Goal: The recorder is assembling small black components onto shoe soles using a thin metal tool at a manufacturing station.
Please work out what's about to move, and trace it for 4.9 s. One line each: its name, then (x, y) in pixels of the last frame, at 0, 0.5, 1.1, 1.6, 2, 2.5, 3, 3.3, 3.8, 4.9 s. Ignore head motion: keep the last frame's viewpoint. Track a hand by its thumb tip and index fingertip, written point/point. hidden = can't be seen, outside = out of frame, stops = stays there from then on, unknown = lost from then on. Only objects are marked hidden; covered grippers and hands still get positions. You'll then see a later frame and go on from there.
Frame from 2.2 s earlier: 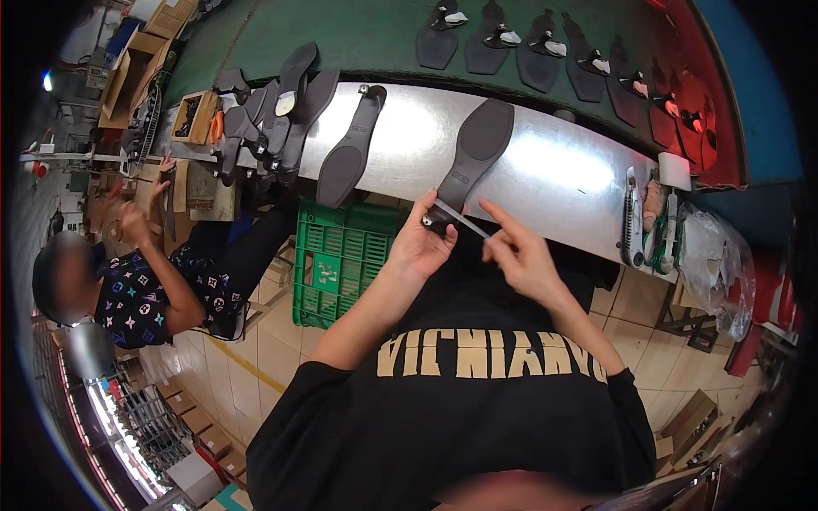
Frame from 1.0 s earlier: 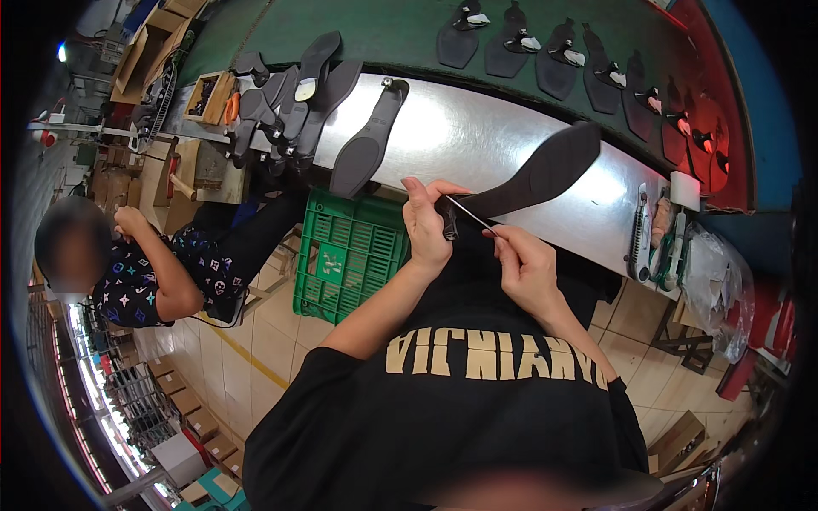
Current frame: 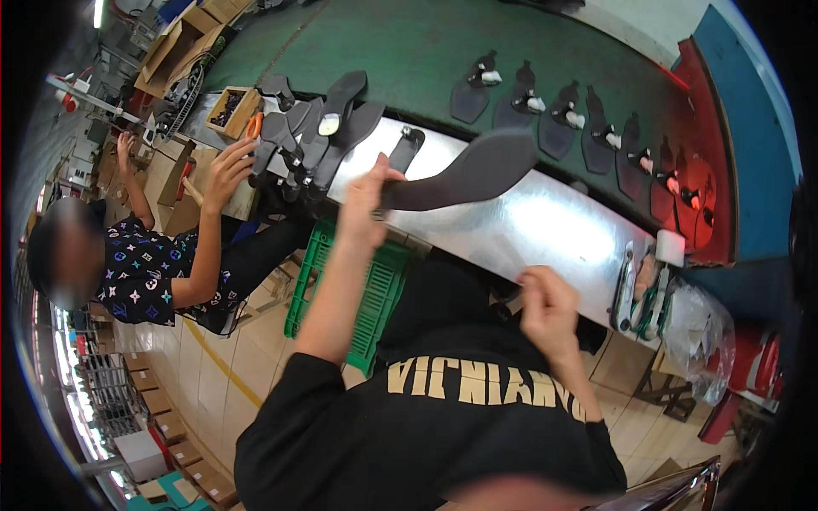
thin metal tool with wooden handle: (524, 275) (595, 235) (602, 247) (603, 253) stops
black shoe sole with heel: (460, 179) (397, 208) stops
black shoe sole: (472, 95) (472, 95) (475, 66) (583, 258) (516, 271) (516, 280) (515, 287) (514, 295) (515, 300) (508, 306)
small black heel with white patch: (483, 77) (483, 77) (478, 60) (526, 236) (479, 247) (483, 256) (487, 264) (496, 280) stops
left hand: (386, 159)/(402, 175) (477, 99)/(457, 81) (476, 70)/(473, 60) (509, 239)/(518, 220) (469, 251)/(478, 227) (471, 261)/(481, 237) (470, 274)/(482, 249) (469, 286)/(489, 265) (474, 288)/(497, 269) (476, 286)/(496, 263)
right hand: (531, 283)/(525, 280) (601, 252)/(605, 230) (609, 257)/(620, 233) (585, 246)/(591, 230) (506, 293)/(523, 252) (510, 297)/(518, 263) (511, 302)/(517, 269) (511, 306)/(516, 276) (505, 308)/(512, 279) (493, 317)/(503, 304)

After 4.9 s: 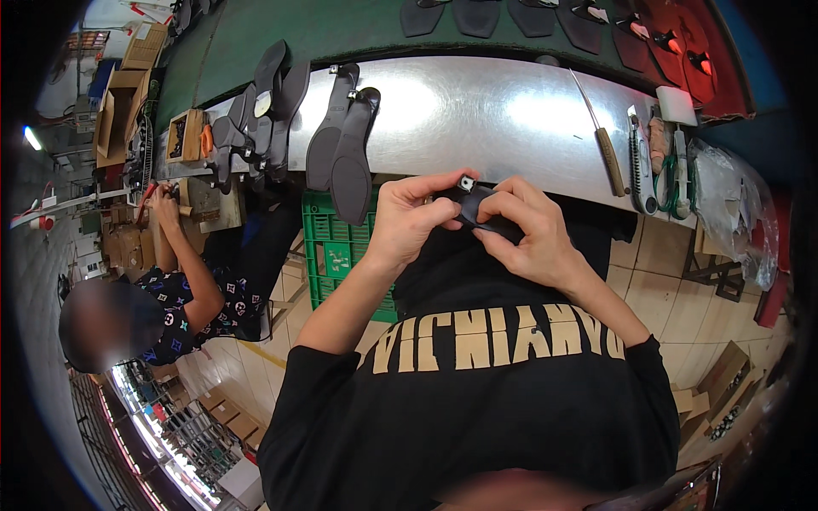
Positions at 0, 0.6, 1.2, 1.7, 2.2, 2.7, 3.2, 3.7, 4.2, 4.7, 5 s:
thin metal tool with wooden handle: (599, 132) (599, 132) (599, 132) (594, 129) (476, 189) (469, 203) (465, 188) (454, 193) (527, 178) (612, 133) (611, 125)
black shoe sole: (496, 217) (485, 218) (487, 223) (444, 133) (491, 107) (506, 130) (522, 130) (470, 72) (305, 165) (313, 158) (318, 154)
small black heel with white patch: (467, 190) (454, 227) (456, 237) (396, 189) (441, 185) (440, 184) (430, 184) (424, 178) (285, 75) (306, 76) (319, 77)
black shoe sole: (421, 15) (421, 15) (421, 15) (421, 15) (421, 15) (421, 15) (421, 15) (421, 15) (421, 15) (421, 15) outside
left hand: (453, 206)/(465, 172) (451, 194)/(477, 190) (474, 209)/(478, 206) (390, 167)/(403, 155) (431, 143)/(442, 148) (387, 141)/(444, 149) (353, 150)/(429, 157) (373, 126)/(413, 139) (330, 80)/(303, 112) outside outside
right hand: (484, 236)/(489, 217) (496, 220)/(507, 214) (495, 223)/(504, 221) (596, 143)/(601, 117) (486, 197)/(478, 157) (476, 209)/(469, 164) (481, 199)/(471, 193) (469, 210)/(462, 206) (540, 174)/(532, 176) (609, 144)/(611, 112) (604, 151)/(605, 118)

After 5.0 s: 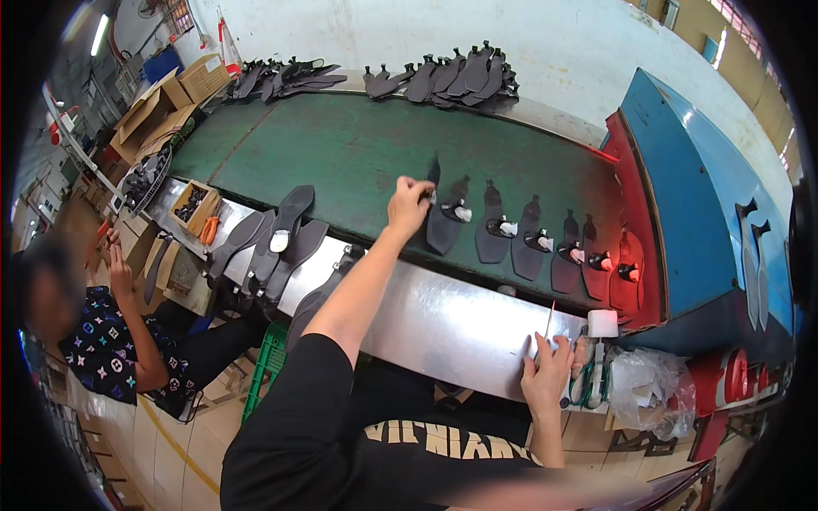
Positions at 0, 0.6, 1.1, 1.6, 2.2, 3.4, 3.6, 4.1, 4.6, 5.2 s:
small black heel with white patch: (340, 246) (356, 256) stops
black shoe sole: (429, 185) (489, 352) (453, 374) (450, 382) (458, 392) (456, 394) (453, 392) (455, 397) (456, 402) (452, 404)
small black heel with white patch: (426, 194) (446, 355) (420, 361) (416, 367) (428, 378) (433, 367) (433, 364) (420, 388) (422, 399) (421, 400)
left hand: (429, 201)/(430, 188) (438, 357)/(444, 344) (412, 363)/(419, 343) (414, 374)/(423, 354) (415, 386)/(432, 366) (419, 377)/(438, 355) (419, 375)/(437, 353) (415, 370)/(435, 357) (427, 382)/(439, 380) (416, 386)/(424, 381)
right hand: (535, 361)/(541, 337) (516, 326)/(500, 313) (452, 394)/(462, 362) (447, 400)/(452, 373) (450, 400)/(453, 375) (439, 406)/(443, 389) (439, 402)/(444, 389) (447, 398)/(455, 382) (447, 395)/(457, 393) (460, 386)/(462, 377)

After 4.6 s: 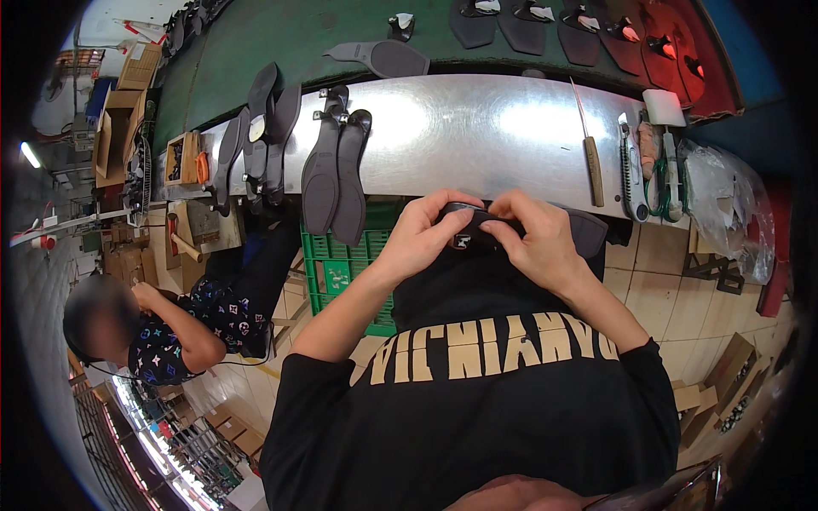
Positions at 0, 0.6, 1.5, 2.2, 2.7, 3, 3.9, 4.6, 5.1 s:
thin metal tool with wooden handle: (588, 139) (588, 139) (480, 207) (489, 206) (448, 248) (473, 204) (603, 147) (587, 143) (590, 142)
black shoe sole: (509, 230) (504, 233) (471, 128) (497, 148) (490, 133) (371, 118) (362, 154) (322, 167) (322, 167)
small black heel with white patch: (461, 238) (457, 240) (437, 205) (419, 204) (407, 197) (424, 209) (277, 190) (301, 115) (301, 115)
small black heel with white patch: (401, 26) (401, 26) (401, 26) (401, 26) (401, 26) (401, 26) (401, 26) (401, 26) (351, 7)
left hand: (462, 212)/(477, 206) (444, 222)/(453, 213) (428, 171)/(439, 174) (375, 172)/(434, 178) (350, 166)/(415, 169) (376, 160)/(426, 165) (303, 182)/(302, 169) (353, 46)/(344, 32) (361, 15)/(355, 20)
right hand: (491, 224)/(502, 217) (501, 207)/(501, 194) (482, 216)/(471, 178) (490, 209)/(465, 193) (474, 244)/(460, 234) (485, 214)/(480, 204) (602, 159)/(594, 155) (595, 154)/(595, 124) (481, 95)/(469, 73)

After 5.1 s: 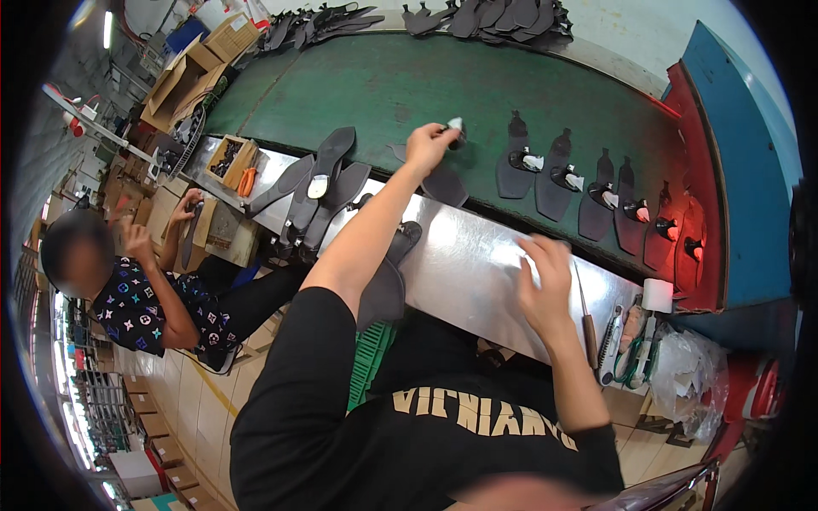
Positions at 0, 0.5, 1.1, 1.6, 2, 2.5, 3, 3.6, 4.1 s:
black shoe sole: (440, 183) (417, 163) (504, 326) (481, 356) stops
small black heel with white patch: (454, 132) (363, 153) (430, 308) (441, 336) (438, 335) (448, 345) (450, 352) (457, 344) (459, 341)
left hand: (452, 131)/(443, 131) (355, 150)/(361, 139) (419, 308)/(427, 284) (434, 345)/(441, 321) (433, 344)/(439, 320) (436, 353)/(450, 331) (431, 354)/(452, 336) (439, 350)/(462, 328) (440, 350)/(460, 324)
right hand: (522, 261)/(521, 241) (426, 165)/(426, 144) (481, 339)/(515, 299) (480, 375)/(489, 340) (478, 373)/(482, 341) (477, 375)/(479, 344) (473, 376)/(477, 349) (475, 370)/(477, 345) (471, 372)/(471, 361)

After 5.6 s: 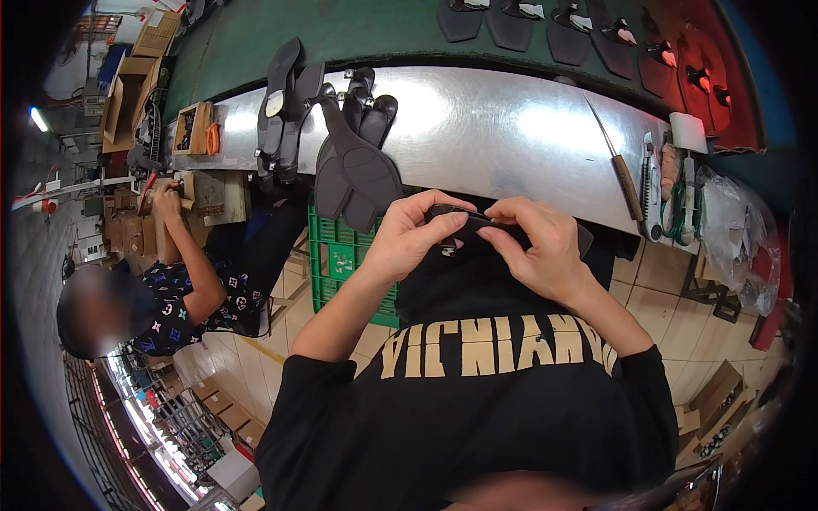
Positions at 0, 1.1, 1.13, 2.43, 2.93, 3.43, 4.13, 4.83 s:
thin metal tool with wooden handle: (616, 157) (518, 217) (508, 226) (475, 226) (477, 217) (551, 218) (614, 152) (624, 151)
black shoe sole: (496, 229) (505, 150) (502, 146) (514, 192) (422, 111) (371, 187) (316, 138) (316, 138)
small black heel with white patch: (450, 245) (455, 212) (456, 212) (429, 213) (445, 212) (288, 181) (352, 85) (352, 85)
black shoe sole: (460, 18) (460, 18) (460, 18) (460, 18) (460, 18) (460, 18) (434, 3) (558, 159)
small black heel with white patch: (470, 4) (470, 4) (470, 4) (470, 4) (470, 4) (470, 4) (454, 5) (509, 193)
left hand: (459, 217)/(470, 208) (451, 180)/(467, 179) (453, 177)/(467, 179) (347, 191)/(444, 192) (422, 160)/(441, 184) (316, 104)/(308, 146) (458, 5)/outside (495, 183)/(506, 159)
right hand: (489, 231)/(499, 218) (540, 222)/(532, 180) (526, 230)/(518, 185) (492, 232)/(480, 223) (486, 225)/(488, 222) (557, 220)/(554, 224) (614, 166)/(618, 137) (588, 130)/(557, 120)

